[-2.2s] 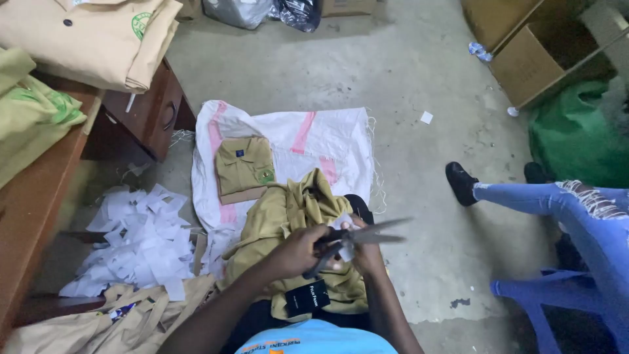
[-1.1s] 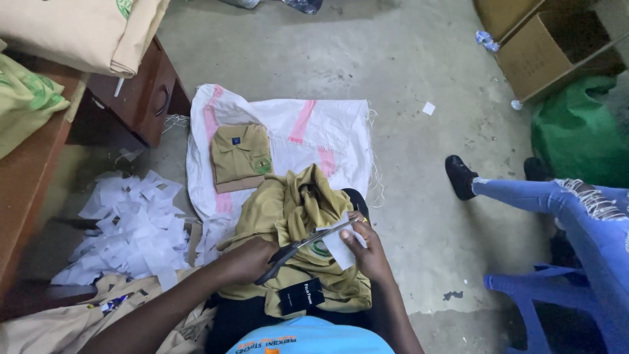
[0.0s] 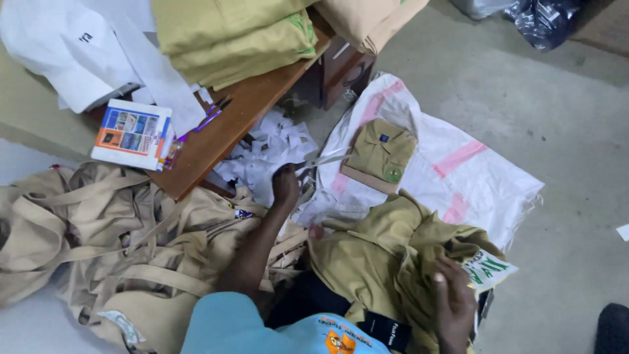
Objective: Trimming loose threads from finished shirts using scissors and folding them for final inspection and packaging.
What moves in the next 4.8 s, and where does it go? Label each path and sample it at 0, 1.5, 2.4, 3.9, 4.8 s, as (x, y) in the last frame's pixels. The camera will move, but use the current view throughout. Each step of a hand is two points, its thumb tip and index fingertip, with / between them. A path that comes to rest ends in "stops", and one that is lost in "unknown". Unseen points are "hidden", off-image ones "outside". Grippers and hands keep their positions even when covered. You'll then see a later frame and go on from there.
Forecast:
black-handled scissors: (311, 165) hidden hidden hidden (366, 244)
khaki polo shirt with green lettering: (413, 251) (468, 293) (440, 292) (466, 292) (437, 288)
left hand: (301, 172)/(295, 169) (454, 264)/(452, 268) (409, 342)/(395, 331) (437, 232)/(448, 229) outside/(476, 353)
right hand: (441, 277)/(437, 263) outside (469, 344)/(466, 343) outside (437, 313)/(434, 293)

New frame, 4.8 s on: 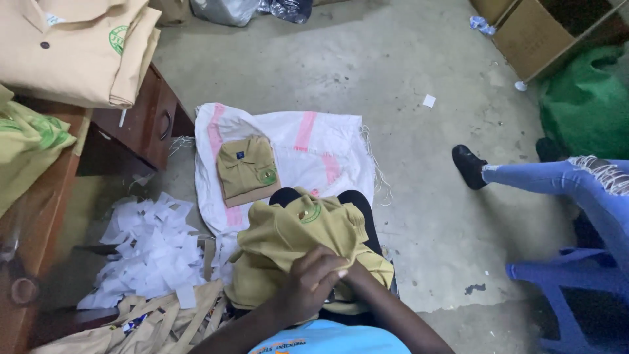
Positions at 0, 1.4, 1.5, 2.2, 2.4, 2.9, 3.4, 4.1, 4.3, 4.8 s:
left hand: (344, 272)/(347, 263) (287, 271)/(292, 262) (284, 259)/(285, 251) (337, 265)/(340, 261) (335, 272)/(336, 265) (333, 278)/(330, 269) (320, 274)/(325, 271) (318, 275)/(309, 278) (314, 276)/(318, 276) (314, 265)/(318, 256)
right hand: (330, 256)/(316, 244) (380, 259)/(378, 251) (370, 261)/(365, 256) (346, 269)/(342, 266) (340, 271)/(344, 259) (338, 274)/(338, 263) (335, 276)/(331, 266) (331, 275)/(327, 265) (331, 276)/(325, 263) (324, 261)/(317, 248)

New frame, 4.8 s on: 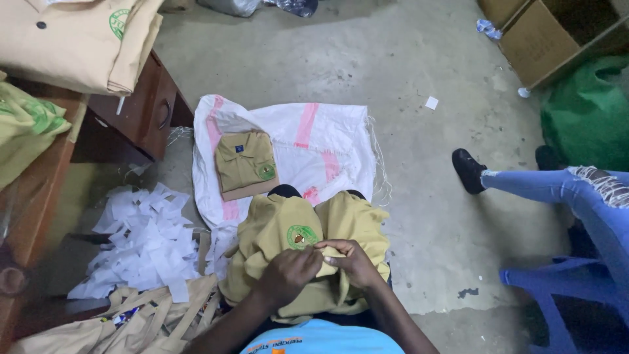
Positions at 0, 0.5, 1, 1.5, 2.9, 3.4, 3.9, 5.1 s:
khaki polo shirt with green lettering: (310, 244) (306, 248) (311, 244) (315, 229) (193, 181) (266, 175) (300, 74) (243, 190)
left hand: (313, 263)/(318, 254) (299, 266)/(322, 249) (273, 269)/(279, 258) (278, 246)/(273, 230) (40, 150)/(21, 137) (179, 53)/(188, 51) (210, 183)/(205, 179) (187, 62)/(188, 42)
right hand: (323, 259)/(317, 246) (319, 264)/(316, 252) (357, 251)/(349, 242) (363, 243)/(367, 233) (324, 210)/(322, 212) (380, 153)/(375, 153) (415, 168)/(426, 163) (353, 278)/(345, 276)

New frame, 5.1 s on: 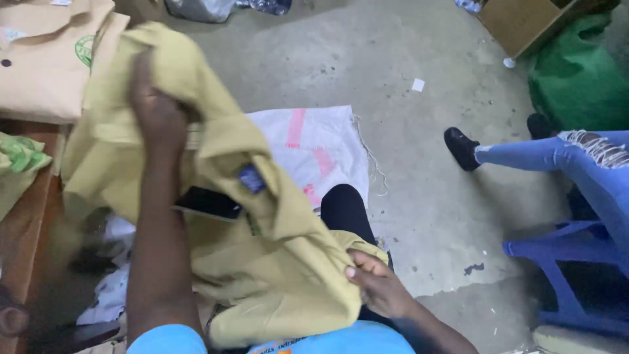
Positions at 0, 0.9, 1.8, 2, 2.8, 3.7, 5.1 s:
khaki polo shirt with green lettering: (226, 197) (309, 244) (301, 247) (295, 252) (298, 248) (293, 233) (313, 242)
left hand: (155, 75)/(154, 55) (334, 232)/(342, 228) (314, 284)/(319, 276) (337, 310)/(332, 277) (173, 284)/(163, 266) (150, 270)/(151, 258) (197, 301)/(198, 294)
right hand: (345, 270)/(338, 269) (340, 225)/(332, 218) (336, 319)/(318, 269) (378, 282)/(349, 262) (382, 259)/(373, 256) (379, 194)/(361, 207) (400, 263)/(403, 267)

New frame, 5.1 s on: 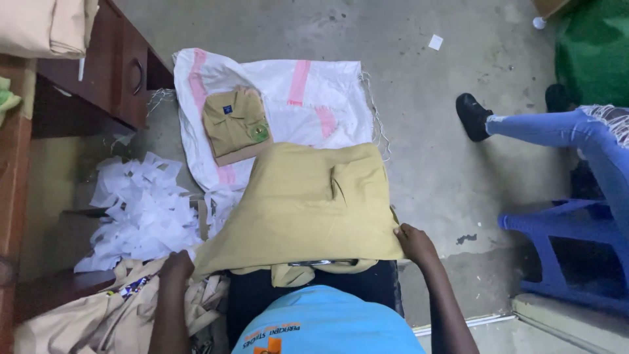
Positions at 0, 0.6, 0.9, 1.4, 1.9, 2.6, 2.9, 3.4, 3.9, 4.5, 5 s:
left hand: (192, 260)/(192, 253) (353, 267)/(358, 265) (334, 247)/(330, 247) (251, 169)/(255, 171) (367, 227)/(372, 228) (286, 142)/(282, 143) (257, 149)/(256, 146) (240, 204)/(244, 198) (228, 190)/(232, 187) (367, 199)/(361, 180) (342, 175)/(337, 168)
right hand: (397, 235)/(400, 238) (360, 213)/(365, 214) (359, 211)/(364, 213) (360, 217)/(356, 219) (417, 198)/(382, 208) (346, 134)/(358, 151) (360, 125)/(361, 119) (398, 210)/(400, 192) (398, 198)/(386, 198) (392, 188)/(387, 194) (385, 185)/(392, 182)

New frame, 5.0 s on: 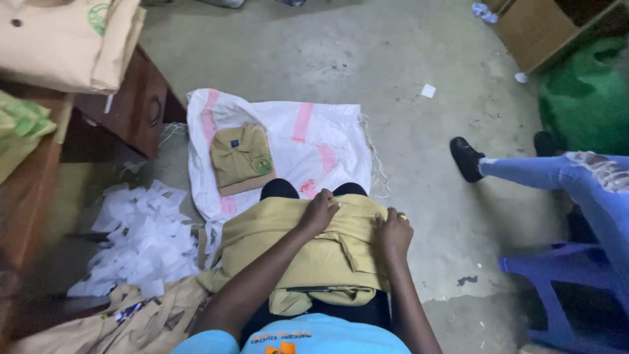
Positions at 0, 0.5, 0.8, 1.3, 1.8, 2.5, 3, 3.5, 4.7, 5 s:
khaki polo shirt with green lettering: (305, 246) (296, 243) (302, 247) (287, 244) (240, 242) (311, 251) (304, 243) (305, 245) (337, 238) (331, 239)
left hand: (337, 208)/(332, 201) (220, 271)/(217, 269) (229, 287)/(228, 290) (231, 247)/(230, 242) (214, 220)/(213, 206) (283, 230)/(288, 213) (239, 307)/(228, 305) (225, 246)/(232, 251) (369, 216)/(347, 200) (385, 247)/(383, 222)
right hand: (377, 219)/(384, 216) (314, 216)/(317, 198) (245, 251)/(252, 225) (239, 251)/(245, 225) (244, 235)/(244, 219) (307, 220)/(300, 219) (303, 219)/(317, 206) (277, 248)/(280, 224) (337, 285)/(321, 284) (400, 257)/(385, 264)

